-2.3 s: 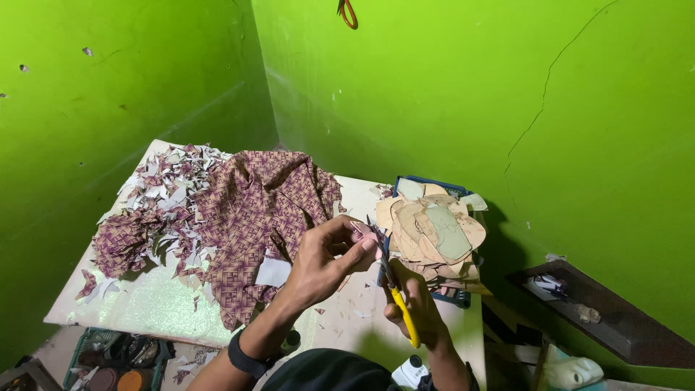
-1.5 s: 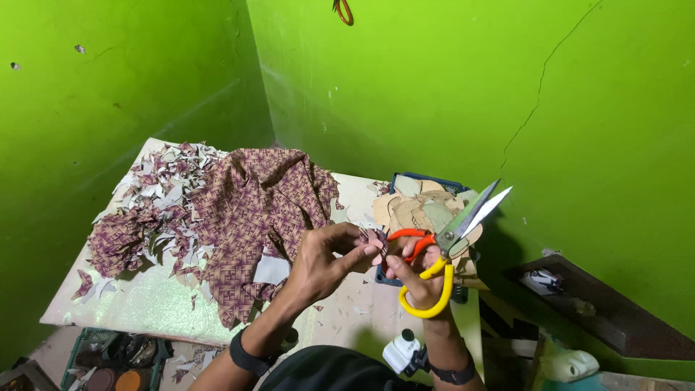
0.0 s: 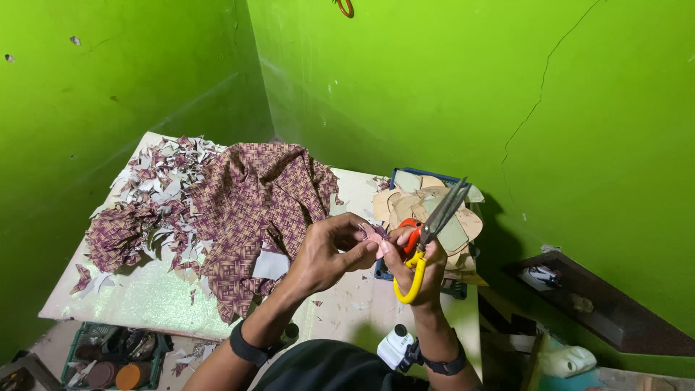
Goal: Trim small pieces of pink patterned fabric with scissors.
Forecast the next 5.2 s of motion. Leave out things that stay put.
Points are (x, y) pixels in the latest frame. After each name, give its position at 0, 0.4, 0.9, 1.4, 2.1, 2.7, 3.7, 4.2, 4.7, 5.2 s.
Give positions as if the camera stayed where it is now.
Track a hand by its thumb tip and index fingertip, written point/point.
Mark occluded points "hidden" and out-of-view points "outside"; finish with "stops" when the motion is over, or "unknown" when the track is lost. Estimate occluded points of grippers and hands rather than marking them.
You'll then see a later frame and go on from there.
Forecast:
scissors with yellow and orange handles: (420, 244) (414, 251) (387, 277) (385, 273) (390, 267) (418, 252) (427, 247) (426, 252) (413, 257) (422, 255)
small pink paper template: (372, 237) (360, 226) (359, 226) (364, 231) (365, 226) (371, 247) (369, 258) (372, 254) (373, 251) (370, 247)
small patterned fabric cutout: (379, 232) (368, 221) (368, 223) (371, 226) (363, 220) (373, 237) (373, 248) stops
left hand: (373, 244)/(368, 236) (362, 226)/(361, 226) (359, 233)/(355, 221) (365, 237)/(359, 229) (367, 232)/(362, 221) (365, 260)/(362, 242) (358, 271)/(362, 244) (357, 258)/(361, 232) (367, 257)/(364, 252) (368, 252)/(368, 244)
right hand: (386, 246)/(401, 241) (403, 269)/(399, 256) (380, 295)/(377, 274) (375, 294)/(378, 263) (388, 296)/(381, 285) (382, 259)/(396, 251) (393, 257)/(405, 249) (389, 261)/(403, 254) (379, 262)/(392, 254) (384, 259)/(396, 253)

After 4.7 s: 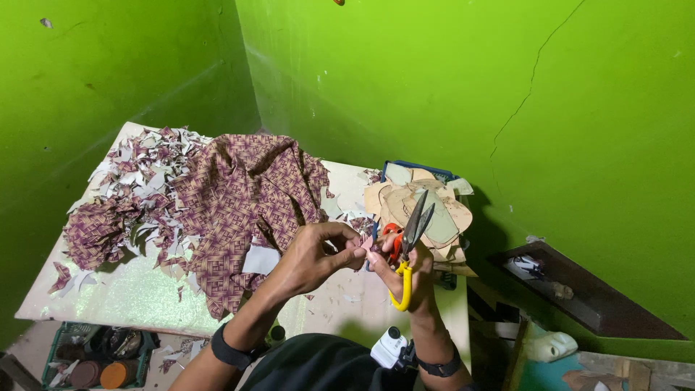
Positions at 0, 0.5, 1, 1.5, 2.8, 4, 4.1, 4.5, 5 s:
scissors with yellow and orange handles: (406, 252) (415, 250) (415, 246) (382, 262) (375, 262) (389, 248) (383, 249) (351, 252) (275, 247)
small pink paper template: (367, 247) (364, 243) (362, 238) (350, 211) (354, 216) (351, 246) (346, 259) (295, 257) (230, 240)
small patterned fabric cutout: (371, 243) (368, 240) (367, 235) (353, 207) (356, 211) (351, 243) (344, 256) (290, 252) (229, 234)
left hand: (361, 253)/(358, 247) (362, 248)/(362, 240) (358, 245)/(360, 237) (345, 219)/(345, 208) (351, 222)/(351, 213) (344, 255)/(344, 237) (338, 262)/(337, 234) (290, 264)/(282, 221) (216, 246)/(216, 225)
right hand: (373, 257)/(386, 250) (378, 255)/(389, 248) (379, 251)/(391, 244) (372, 270)/(362, 247) (373, 284)/(362, 269) (357, 259)/(374, 247) (350, 261)/(364, 251) (325, 265)/(335, 256) (252, 260)/(262, 253)

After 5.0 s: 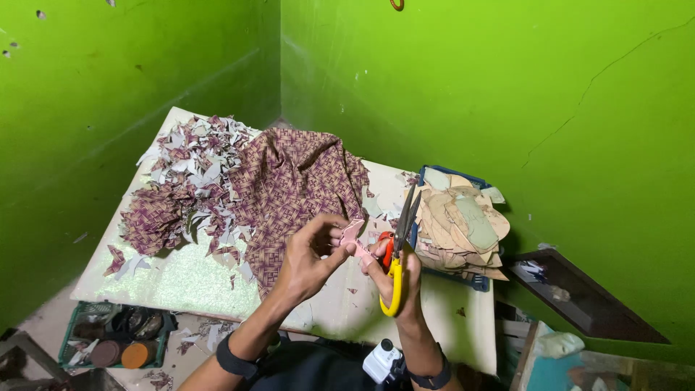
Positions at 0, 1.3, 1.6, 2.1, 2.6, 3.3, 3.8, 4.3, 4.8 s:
scissors with yellow and orange handles: (397, 250) (378, 263) (372, 263) (374, 268) (389, 302) (382, 294) (396, 304) stops
small pink paper template: (355, 240) (324, 232) (322, 228) (327, 243) (341, 271) (365, 281) (375, 281) (325, 275) (225, 236)
small patterned fabric cutout: (354, 235) (327, 228) (324, 224) (328, 240) (343, 268) (362, 279) (372, 285) (289, 269) (181, 215)
left hand: (352, 246)/(349, 226) (322, 245)/(320, 223) (320, 240)/(317, 210) (329, 256)/(328, 219) (344, 276)/(341, 271) (366, 286)/(360, 286) (374, 291)/(365, 287) (297, 271)/(295, 269) (187, 226)/(186, 204)
right hand: (367, 260)/(379, 254) (343, 259)/(356, 254) (338, 261)/(353, 255) (355, 268)/(374, 266) (396, 319)/(402, 303) (400, 301)/(398, 297) (386, 288)/(379, 273) (328, 260)/(326, 260) (213, 226)/(213, 219)

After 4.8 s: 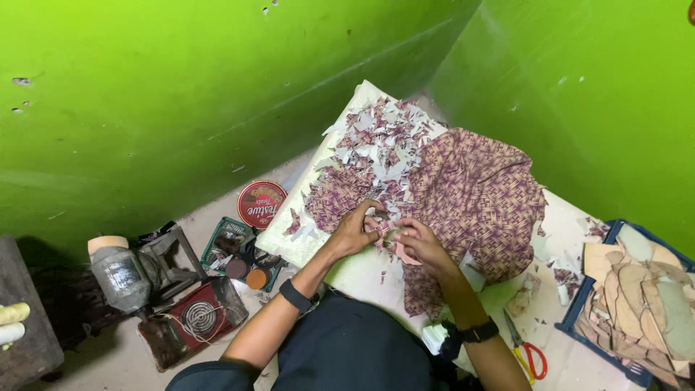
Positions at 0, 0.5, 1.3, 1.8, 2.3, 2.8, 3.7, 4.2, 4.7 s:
small pink paper template: (405, 250) (372, 206) hidden hidden (434, 264) (511, 319) (519, 327) (484, 291) hidden
small patterned fabric cutout: (378, 223) (354, 197) (339, 163) hidden hidden hidden hidden hidden hidden
left hand: (381, 236)/(383, 212) (351, 210)/(355, 186) (342, 169)/(342, 160) (384, 220)/(387, 215) (430, 265)/(427, 269) (504, 321)/(491, 316) (435, 299)/(439, 287) (480, 302)/(471, 290) (464, 243)/(474, 235)
right hand: (397, 237)/(395, 227) (367, 204)/(368, 203) (377, 183)/(382, 180) (397, 182)/(395, 181) (442, 257)/(442, 253) (525, 323)/(520, 317) (514, 331)/(516, 321) (479, 287)/(508, 276) (592, 271)/(597, 267)

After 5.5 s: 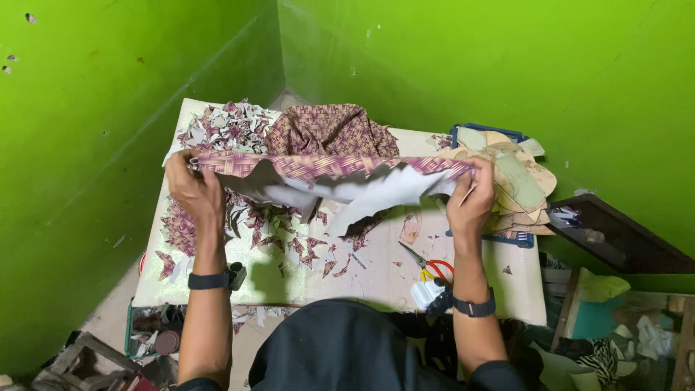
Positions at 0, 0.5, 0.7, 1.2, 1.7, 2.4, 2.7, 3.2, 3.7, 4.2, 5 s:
large pink patterned fabric: (329, 157) (335, 162) (331, 159) (338, 159) (334, 151) (324, 162) (314, 168) (322, 171) (325, 169) (324, 166) (318, 167)
left hand: (199, 159)/(198, 156) (337, 189)/(337, 180) (344, 195)/(345, 186) (288, 161)/(288, 154) (231, 137)/(235, 130) (271, 182)/(259, 184) (322, 185)/(348, 206) (342, 188)/(347, 187) (347, 186)/(353, 180) (338, 182)/(359, 189) (342, 197)/(351, 204)
right hand: (467, 172)/(469, 162) (367, 227)/(390, 181) (372, 212)/(376, 182) (412, 202)/(414, 188) (458, 180)/(459, 162) (386, 186)/(389, 180) (349, 192)/(350, 186) (387, 213)/(395, 208) (385, 213)/(384, 202) (374, 205)/(377, 205) (377, 214)/(377, 211)

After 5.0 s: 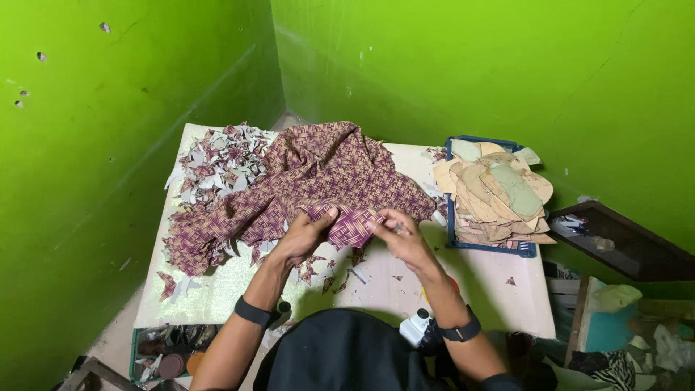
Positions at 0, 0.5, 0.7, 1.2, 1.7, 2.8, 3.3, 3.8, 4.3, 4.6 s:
small pink paper template: (392, 227) (395, 230) (396, 222) (387, 227) (383, 214) (356, 226) (358, 222) (360, 228) stops
left hand: (334, 211)/(344, 218) (341, 220)/(351, 223) (330, 208)/(360, 235) (338, 221)/(346, 222) (342, 213)/(351, 219) (336, 210)/(345, 214) (347, 227)/(349, 218) (353, 232)/(355, 225) (346, 222)/(352, 221) (356, 236)/(355, 229)
right hand: (371, 225)/(371, 222) (374, 228)/(372, 230) (379, 216)/(378, 217) (373, 225)/(374, 225) (387, 218)/(377, 201) (366, 223)/(369, 204) (381, 207)/(387, 196) (367, 220)/(370, 208) stops

